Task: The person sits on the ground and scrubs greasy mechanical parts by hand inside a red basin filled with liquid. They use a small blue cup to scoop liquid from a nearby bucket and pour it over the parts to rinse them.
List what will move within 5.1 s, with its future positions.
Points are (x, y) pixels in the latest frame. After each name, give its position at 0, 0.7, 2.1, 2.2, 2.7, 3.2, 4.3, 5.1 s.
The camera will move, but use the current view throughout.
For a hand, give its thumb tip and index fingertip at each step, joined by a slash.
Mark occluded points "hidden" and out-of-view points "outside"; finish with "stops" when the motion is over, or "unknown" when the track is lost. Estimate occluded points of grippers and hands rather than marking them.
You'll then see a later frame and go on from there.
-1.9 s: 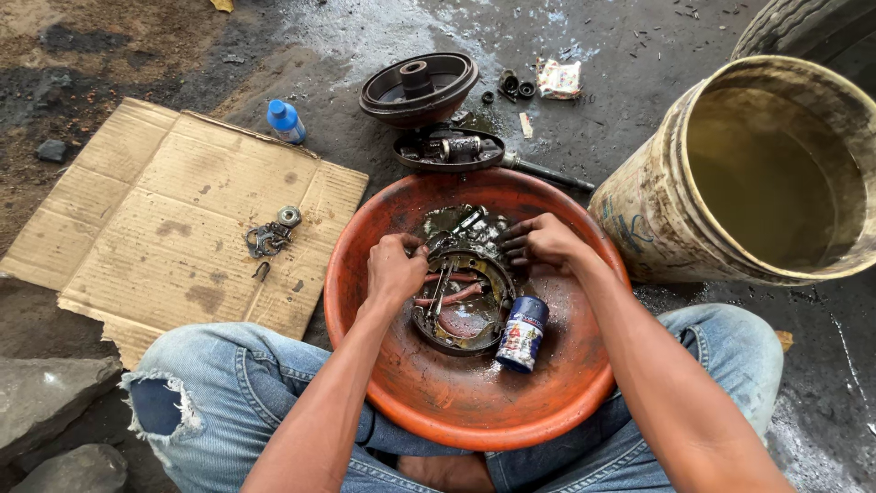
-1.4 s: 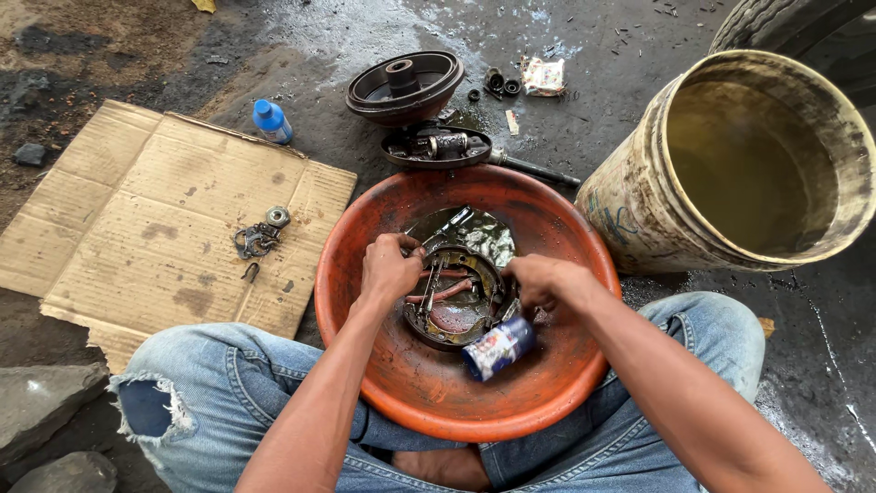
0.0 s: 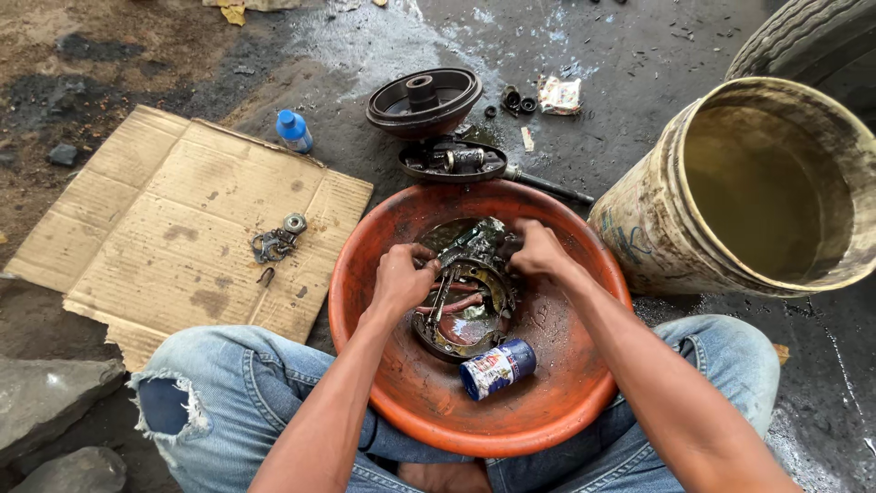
small cylindrical metal part: (426, 262) (425, 260) (427, 260) (427, 259) (444, 270) (443, 265) (443, 257) (442, 253)
small dark scrubbing pad: (508, 248) (515, 254) (500, 243) (503, 237) (462, 257) (471, 260) (488, 243) (493, 248)
left hand: (436, 263)/(431, 258) (436, 264)/(432, 257) (437, 263)/(433, 263) (432, 263)/(432, 265) (448, 270)/(452, 267) (433, 270)/(437, 269) (431, 270)/(445, 261) (454, 253)/(445, 247)
right hand: (513, 258)/(514, 223) (514, 230)/(499, 233) (514, 257)/(516, 243) (501, 248)/(505, 232) (459, 265)/(460, 248) (467, 266)/(460, 245) (497, 251)/(491, 231) (503, 258)/(504, 245)

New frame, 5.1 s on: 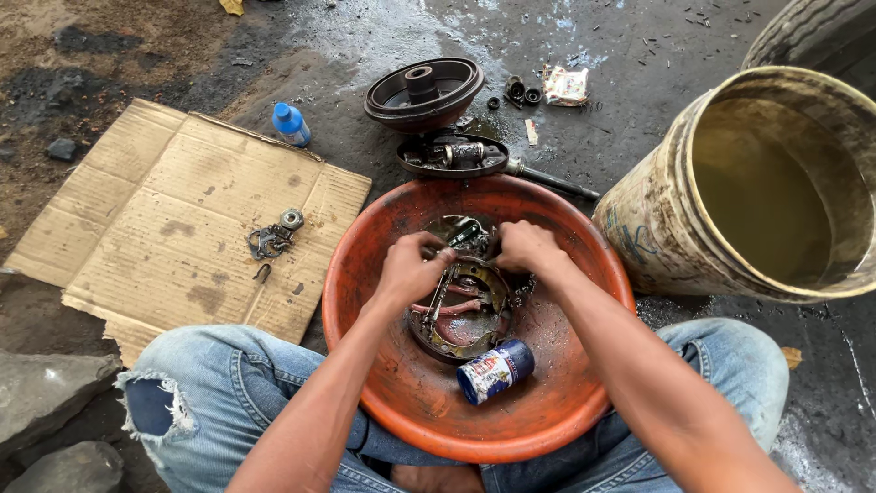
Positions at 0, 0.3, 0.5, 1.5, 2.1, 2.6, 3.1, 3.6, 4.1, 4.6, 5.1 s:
small cylindrical metal part: (438, 253) (444, 253) (447, 253) (467, 253) (472, 264) (471, 268) (471, 267) (480, 264) (475, 258) stops
left hand: (449, 253)/(441, 246) (462, 257)/(456, 247) (474, 246)/(474, 241) (455, 270)/(466, 244) (457, 263)/(465, 245) (472, 279)/(478, 251) (465, 280)/(473, 252) (470, 272)/(479, 251) (465, 261)/(469, 246) (472, 269)/(475, 254) (469, 270)/(469, 249)
right hand: (502, 257)/(503, 243) (501, 253)/(491, 237) (513, 252)/(509, 247) (527, 251)/(495, 227) (479, 243)/(474, 246) (488, 232)/(493, 243) (488, 229)/(493, 235) (498, 219)/(499, 233) (482, 234)/(488, 249) stops

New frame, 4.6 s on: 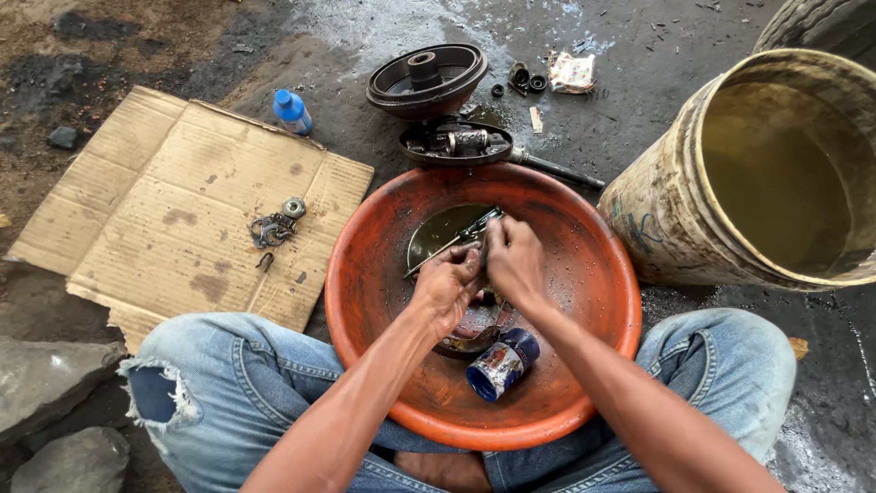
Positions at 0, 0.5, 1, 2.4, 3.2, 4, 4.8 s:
right hand: (488, 225)/(493, 251) (488, 225)/(490, 248) (484, 220)/(489, 239) (485, 232)/(489, 248) (510, 212)/(510, 233) (483, 228)/(491, 248) (484, 221)/(492, 237)

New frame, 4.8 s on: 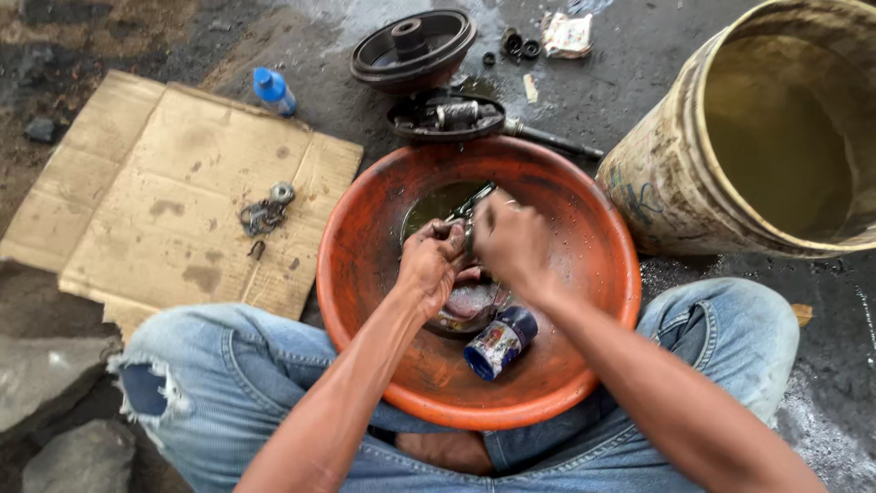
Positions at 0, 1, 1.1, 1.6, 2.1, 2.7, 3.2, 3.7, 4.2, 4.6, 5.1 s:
small dark scrubbing pad: hidden (483, 218) (512, 187) hidden hidden hidden hidden hidden (485, 225) hidden hidden
left hand: (458, 240)/(455, 230) (456, 236)/(457, 220) (454, 230)/(456, 212) (464, 235)/(469, 224) (461, 239)/(462, 220) (460, 243)/(463, 226) (464, 241)/(465, 225) (462, 238)/(462, 222) (461, 222)/(467, 215) (460, 242)/(469, 224) (461, 240)/(465, 226)
right hand: (478, 202)/(487, 218) (493, 189)/(501, 209) (507, 181)/(510, 205) (484, 201)/(490, 228) (481, 205)/(482, 225) (481, 201)/(489, 222) (479, 201)/(490, 219) (482, 201)/(492, 220) (498, 188)/(501, 216) (478, 207)/(491, 228) (480, 207)/(488, 224)

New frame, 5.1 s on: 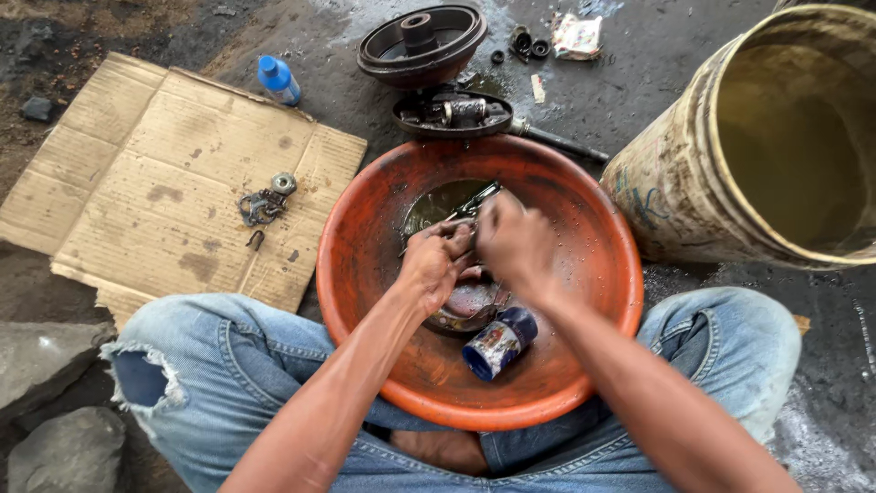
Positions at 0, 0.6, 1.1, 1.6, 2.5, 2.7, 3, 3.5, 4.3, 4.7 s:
small dark scrubbing pad: hidden hidden (496, 219) (487, 220) (485, 221) (484, 221) (483, 221) (493, 197) (488, 223) (487, 227)
left hand: (463, 241)/(467, 227) (460, 249)/(466, 224) (457, 234)/(466, 222) (461, 250)/(463, 231) (464, 250)/(463, 234) (468, 244)/(469, 234) (464, 249)/(465, 237) (457, 224)/(462, 222) (471, 228)/(479, 233) (469, 228)/(479, 232)
right hand: (483, 208)/(490, 226) (481, 205)/(488, 221) (505, 192)/(505, 214) (484, 205)/(490, 227) (483, 207)/(490, 227) (483, 209)/(491, 226) (487, 206)/(493, 223) (485, 208)/(490, 204) (481, 221)/(479, 219) (479, 214)/(476, 211)

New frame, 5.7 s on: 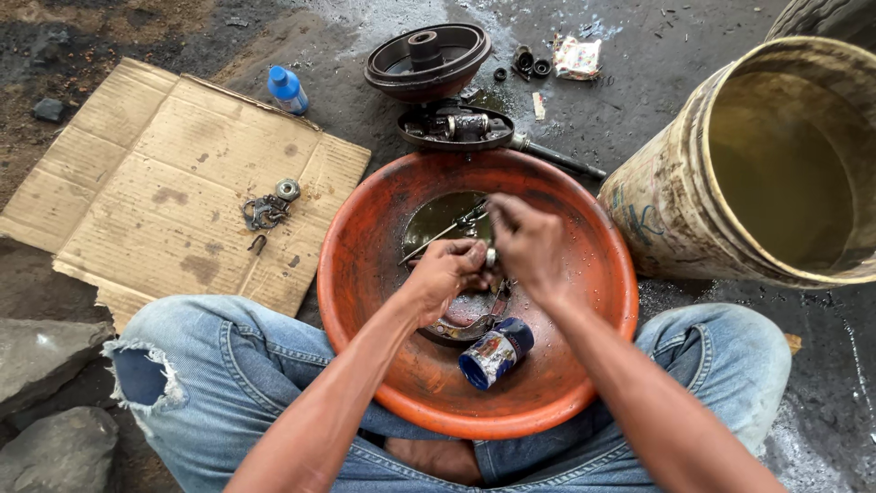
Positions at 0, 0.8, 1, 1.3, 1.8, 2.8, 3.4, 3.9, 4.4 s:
small blue cup with label: (495, 353) (495, 353) (495, 353) (495, 353) (495, 353) (495, 353) (504, 360) (606, 238) (805, 154)
small cylindrical metal part: (485, 256) (479, 249) (470, 240) (470, 237) (444, 244) (434, 245) (426, 241) (432, 244) (442, 242)
small dark scrubbing pad: (493, 215) (498, 213) (493, 222) (497, 218) (520, 242) (518, 245) hidden hidden hidden
left hand: (485, 246)/(495, 257) (474, 238)/(481, 255) (459, 225)/(467, 247) (455, 216)/(471, 237) (430, 219)/(457, 234) (424, 232)/(437, 226) (416, 223)/(429, 238) (423, 216)/(434, 239) (421, 211)/(449, 233)
right hand: (487, 210)/(485, 201) (490, 213)/(496, 226) (487, 216)/(495, 225) (485, 212)/(490, 222) (522, 251)/(519, 231) (536, 262)/(506, 230) (548, 383)/(489, 341) (612, 289)/(593, 226) (802, 202)/(836, 145)

